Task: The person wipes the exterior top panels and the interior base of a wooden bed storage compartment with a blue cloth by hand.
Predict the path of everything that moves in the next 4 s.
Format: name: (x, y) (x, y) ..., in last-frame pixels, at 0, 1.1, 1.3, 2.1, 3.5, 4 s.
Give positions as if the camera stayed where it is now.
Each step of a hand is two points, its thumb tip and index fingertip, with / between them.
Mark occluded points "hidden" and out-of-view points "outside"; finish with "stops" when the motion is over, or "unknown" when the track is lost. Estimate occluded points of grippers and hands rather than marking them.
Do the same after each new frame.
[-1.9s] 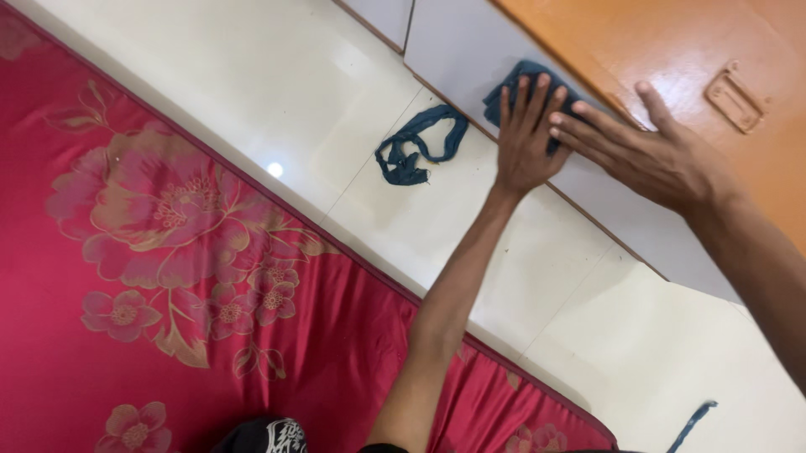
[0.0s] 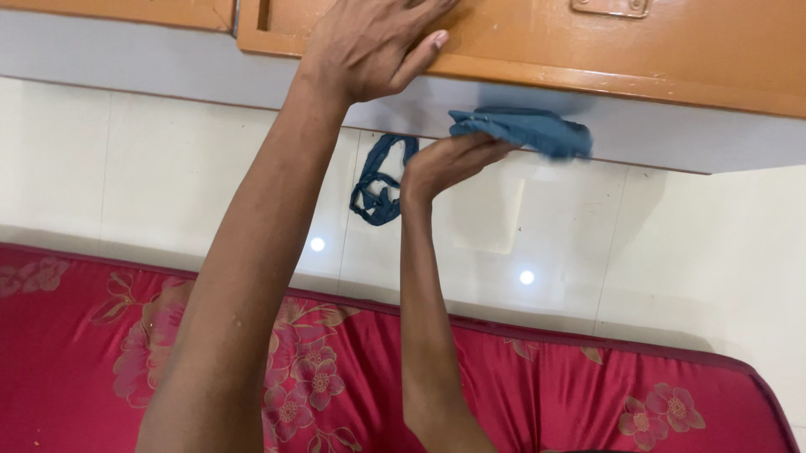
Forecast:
folded blue cleaning cloth: (526, 131) (700, 114) (699, 110) (763, 134) (750, 151) (613, 141)
left hand: (438, 35)/outside (430, 102)/(483, 104) (424, 107)/(478, 105) (398, 103)/(455, 100) (397, 104)/(451, 100) (419, 92)/(475, 93)
right hand: (488, 126)/(532, 133) (672, 105)/(724, 127) (667, 101)/(721, 126) (774, 160)/(805, 150) (745, 148)/outside (651, 150)/(666, 151)

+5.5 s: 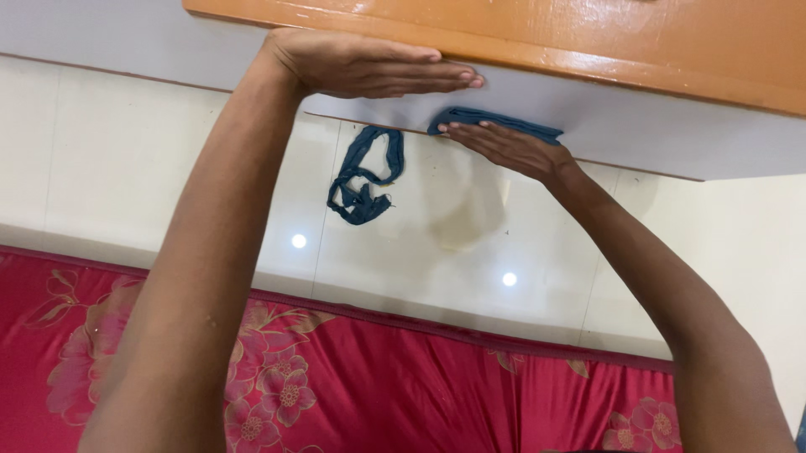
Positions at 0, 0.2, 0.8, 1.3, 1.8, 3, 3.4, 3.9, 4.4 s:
folded blue cleaning cloth: (496, 123) (516, 97) (489, 99) (520, 103) (506, 86) (400, 98) (349, 77) (368, 78) (314, 85)
left hand: (420, 84)/(477, 82) (412, 84)/(470, 80) (409, 81)/(472, 79) (452, 144)/(457, 120) (507, 96)/(422, 88) (357, 101)/(322, 97) (300, 79)/(262, 78) (339, 64)/(268, 83) (269, 65)/(210, 83)
right hand: (476, 139)/(441, 131) (480, 129)/(444, 113) (526, 125)/(469, 112) (525, 106)/outside (501, 105)/outside (508, 119)/outside (503, 120)/outside (512, 90)/(468, 29) (485, 96)/(453, 44)

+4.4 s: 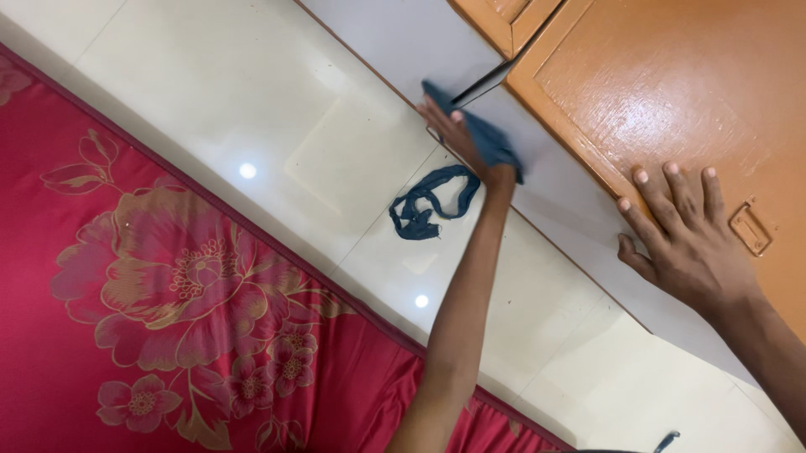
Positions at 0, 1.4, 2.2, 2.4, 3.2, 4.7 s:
folded blue cleaning cloth: (476, 131) (518, 166) (551, 139) (543, 133) (543, 133) (442, 271)
left hand: (485, 117)/(444, 110) (529, 170)/(488, 142) (619, 139)/(651, 81) outside outside outside
right hand: (621, 241)/(623, 195) (620, 240)/(618, 190) (616, 239)/(619, 182) (616, 242)/(615, 187) (444, 265)/(441, 239) (528, 258)/(520, 237)

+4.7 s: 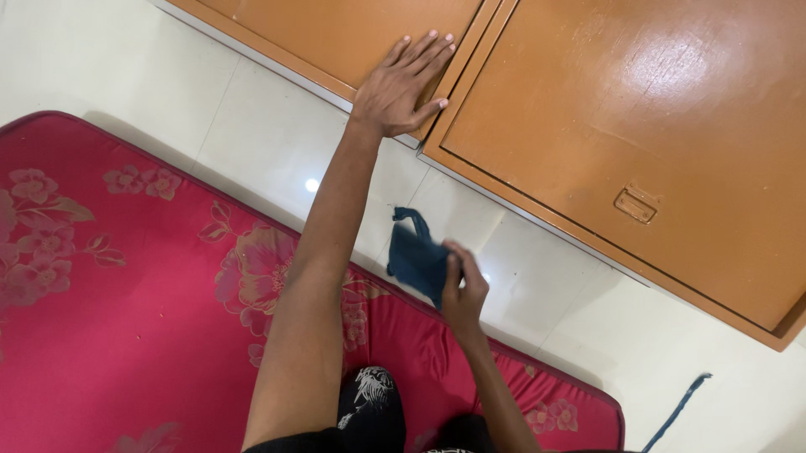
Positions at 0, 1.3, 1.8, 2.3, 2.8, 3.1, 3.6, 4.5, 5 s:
folded blue cleaning cloth: (421, 264) (483, 171) (485, 174) (514, 178) (529, 192) (558, 204) (579, 224) (692, 290) (724, 304)
curled blue fabric strip: (409, 220) (420, 246) stops
left hand: (450, 101)/(451, 43) (450, 103)/(453, 43) (446, 99)/(448, 39) (461, 97)/(456, 38) (515, 119)/(515, 72) (518, 120)/(516, 70) stops
right hand: (451, 254)/(448, 242) (465, 154)/(489, 123) (462, 156)/(491, 125) (501, 171)/(519, 136) (520, 181)/(551, 151) (554, 196)/(581, 166) (595, 221)/(615, 190) (726, 295)/(746, 269) (768, 306)/(795, 285)

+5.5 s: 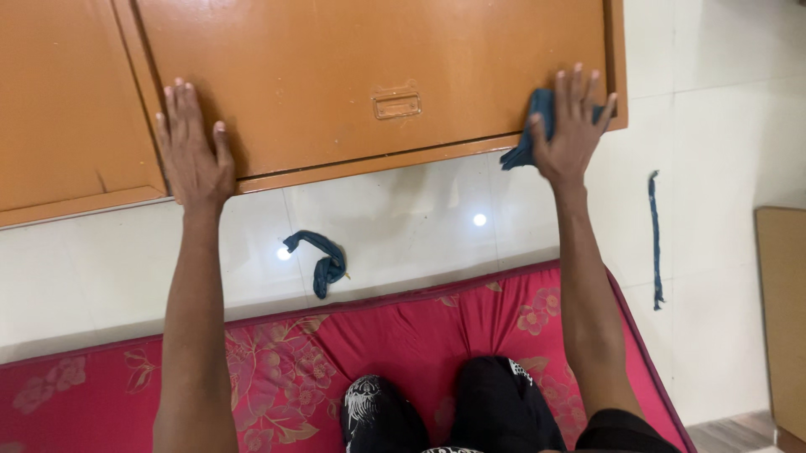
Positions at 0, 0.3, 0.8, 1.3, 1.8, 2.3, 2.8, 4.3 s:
folded blue cleaning cloth: (550, 126) (514, 129) (393, 161) (301, 175) (285, 151) (277, 172) (275, 161) (154, 129)
left hand: (216, 120)/(183, 82) (215, 118)/(182, 80) (224, 127)/(190, 90) (225, 126)/(192, 88) (219, 119)/(170, 76) (14, 108)/outside (14, 103)/outside (16, 106)/outside
right hand: (529, 113)/(552, 72) (483, 126)/(514, 81) (359, 174)/(369, 133) (277, 168)/(267, 138) (260, 127)/(260, 100) (263, 137)/(262, 109) (261, 134)/(262, 102) (106, 108)/(112, 60)

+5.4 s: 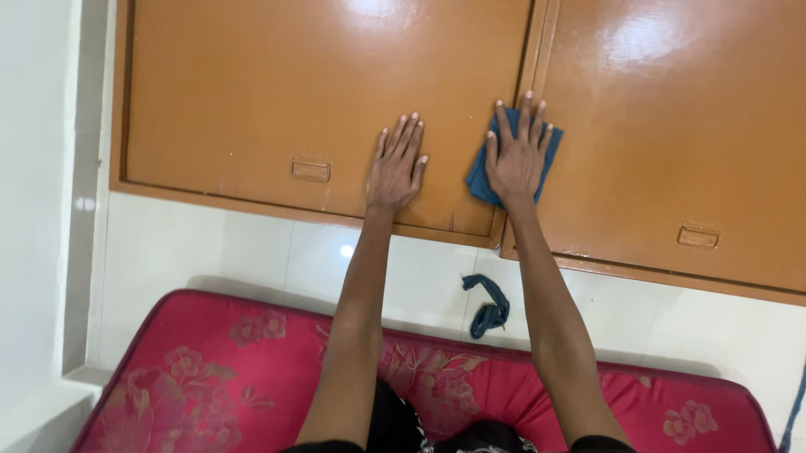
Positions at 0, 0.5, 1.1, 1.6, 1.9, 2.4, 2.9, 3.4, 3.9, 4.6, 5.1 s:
folded blue cleaning cloth: (515, 159) (515, 154) (517, 156) (519, 156) (516, 156) (518, 154) (518, 134) (532, 83) (534, 68) (531, 105) (521, 131)
left hand: (425, 154)/(417, 118) (332, 180)/(316, 148) (291, 203)/(291, 179) (288, 357)/(283, 343) (308, 348)/(303, 332) (394, 138)/(393, 109) (436, 72)/(425, 34) stops
right hand: (489, 129)/(499, 98) (494, 128)/(502, 96) (497, 131)/(504, 99) (499, 125)/(506, 93) (499, 126)/(506, 95) (499, 129)/(506, 98) (498, 102)/(507, 68) (510, 54)/(518, 20) (511, 42)/(521, 8) (504, 82)/(514, 47) (492, 111)/(509, 76)

